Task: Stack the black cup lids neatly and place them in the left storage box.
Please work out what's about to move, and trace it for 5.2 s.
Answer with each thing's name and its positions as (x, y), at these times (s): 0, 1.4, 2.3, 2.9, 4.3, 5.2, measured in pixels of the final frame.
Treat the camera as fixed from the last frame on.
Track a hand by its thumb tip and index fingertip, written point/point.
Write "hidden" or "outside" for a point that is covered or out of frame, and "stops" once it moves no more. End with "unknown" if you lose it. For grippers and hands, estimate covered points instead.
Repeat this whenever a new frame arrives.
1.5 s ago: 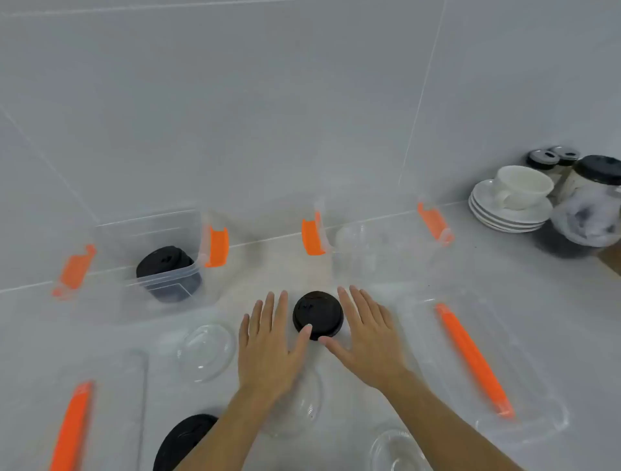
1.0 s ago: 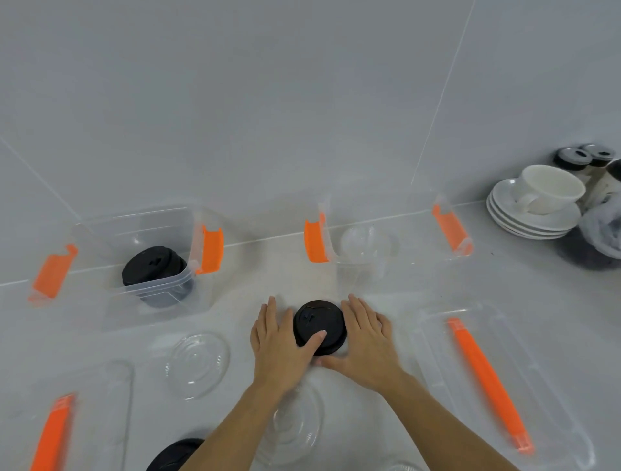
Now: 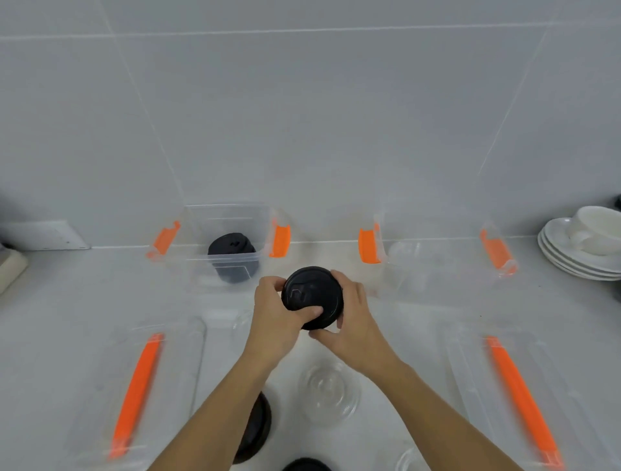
black cup lid: (312, 297) (232, 416) (242, 411) (250, 386) outside outside
left hand: (321, 308)/(291, 281) (237, 416)/(206, 408) (241, 422)/(219, 406) (241, 387)/(219, 369) outside outside
right hand: (309, 329)/(324, 269) (235, 430)/(245, 382) (236, 411)/(259, 393) (251, 377)/(272, 358) outside outside

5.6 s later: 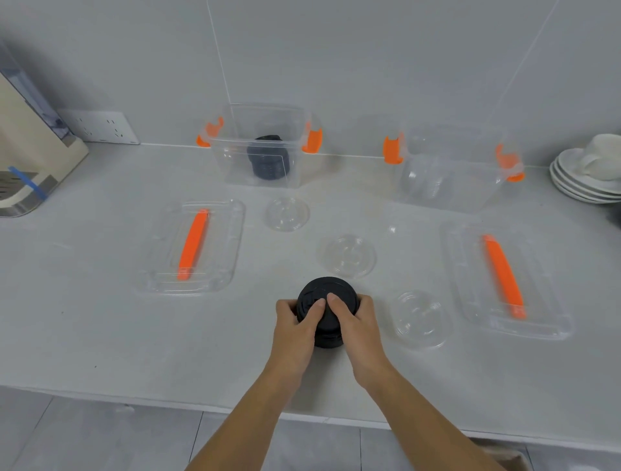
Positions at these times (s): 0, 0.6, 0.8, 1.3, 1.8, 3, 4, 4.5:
black cup lid: (327, 304) (323, 185) (319, 132) (286, 13) (248, 33) (261, 126) (264, 126) (267, 128)
left hand: (323, 299)/(311, 304) (324, 179)/(299, 182) (319, 126)/(298, 135) outside/(263, 30) (243, 33)/(244, 39) (258, 125)/(259, 123) (257, 111)/(256, 124) (251, 42)/(234, 22)
right hand: (327, 295)/(337, 297) (325, 170)/(336, 168) (323, 118)/(331, 120) outside/(300, 11) (247, 19)/(259, 37) (258, 116)/(266, 131) (265, 104)/(279, 119) (287, 40)/(320, 17)

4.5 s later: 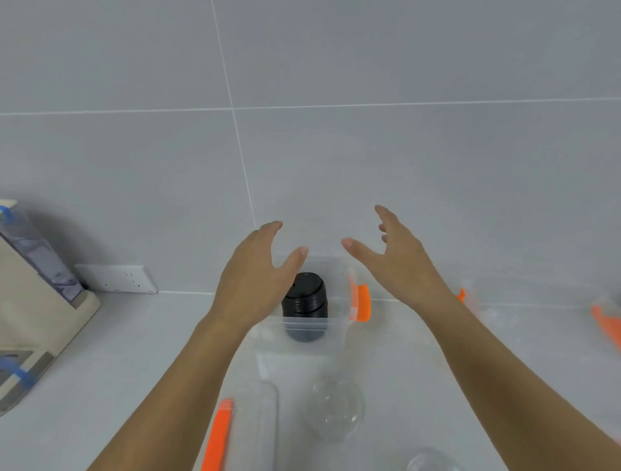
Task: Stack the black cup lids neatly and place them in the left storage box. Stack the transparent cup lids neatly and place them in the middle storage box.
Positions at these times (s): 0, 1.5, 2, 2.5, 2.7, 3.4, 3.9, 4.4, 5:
transparent cup lid: hidden outside outside outside outside outside outside (406, 460) (332, 390)
left hand: (302, 241)/(280, 212) outside outside outside outside/(446, 452) outside/(423, 470) outside outside/(412, 442) (358, 419)/(330, 375)
right hand: (344, 235)/(376, 199) outside outside outside outside/(491, 432) outside/(447, 443) outside/(446, 448) (391, 469)/(409, 407) (323, 395)/(340, 351)

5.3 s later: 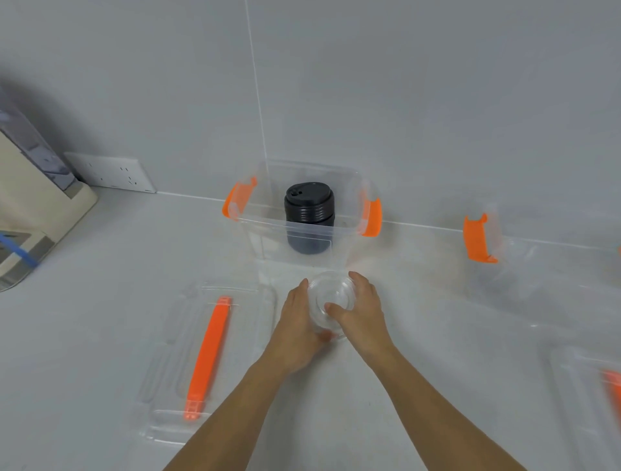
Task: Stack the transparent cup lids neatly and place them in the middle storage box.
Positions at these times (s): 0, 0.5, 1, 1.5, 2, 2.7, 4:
transparent cup lid: (331, 299) (330, 305) (335, 306) (356, 305) (482, 237) (611, 181) (529, 255)
left hand: (347, 325)/(329, 286) (343, 337)/(308, 304) (328, 304)/(322, 308) (343, 301)/(332, 296) (466, 230)/(449, 218) (607, 174)/(577, 158) (545, 236)/(509, 236)
right hand: (320, 306)/(343, 273) (325, 304)/(350, 276) (324, 311)/(347, 280) (365, 298)/(372, 275) (499, 233)/(505, 208) outside (537, 244)/(533, 239)

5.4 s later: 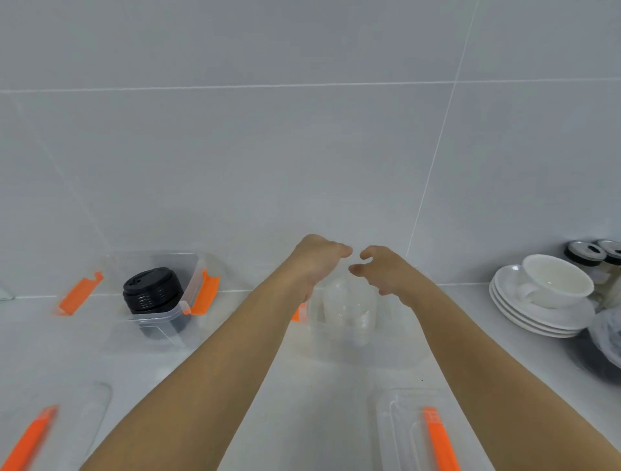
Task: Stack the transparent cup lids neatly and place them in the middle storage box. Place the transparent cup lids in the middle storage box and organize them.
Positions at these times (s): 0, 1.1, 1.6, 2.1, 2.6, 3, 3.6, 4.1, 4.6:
left hand: (348, 246)/(341, 248) (83, 244)/(96, 258) (135, 275)/(134, 286) (135, 296)/(147, 294) (132, 290)/(143, 288) (135, 283)/(144, 285) (122, 232)/(117, 231) (243, 240)/(227, 208) (365, 266)/(341, 235)
right hand: (351, 263)/(360, 251) (118, 253)/(165, 241) (145, 281)/(161, 283) (154, 297)/(163, 294) (146, 278)/(161, 284) (148, 275)/(161, 280) (142, 232)/(178, 215) (256, 231)/(304, 189) (362, 268)/(402, 238)

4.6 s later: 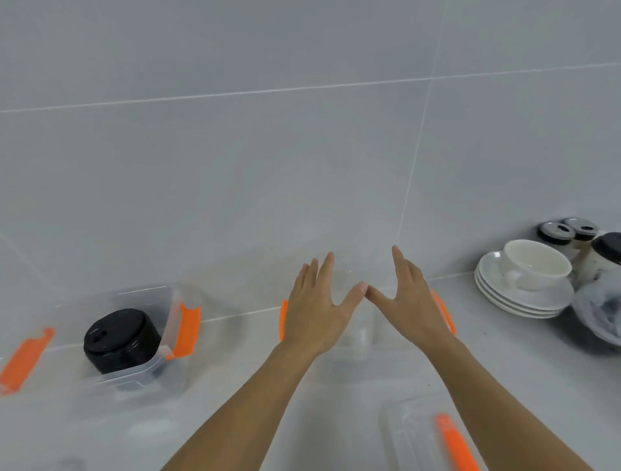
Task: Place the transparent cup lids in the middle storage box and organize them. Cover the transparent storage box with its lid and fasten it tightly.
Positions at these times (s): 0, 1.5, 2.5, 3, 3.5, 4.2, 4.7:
clear box lid with orange handle: (456, 446) (456, 446) (456, 446) (456, 446) (456, 446) (448, 448) (441, 377)
left hand: (364, 281)/(331, 248) (329, 325)/(338, 317) (343, 267)/(331, 255) (445, 361)/(406, 288) outside/(396, 400) outside/(393, 418) (419, 431)/(393, 378)
right hand: (359, 281)/(394, 243) (364, 309)/(363, 320) (366, 287)/(376, 280) (452, 331)/(486, 271) (505, 470)/(559, 436) outside/(540, 452) (537, 426)/(546, 394)

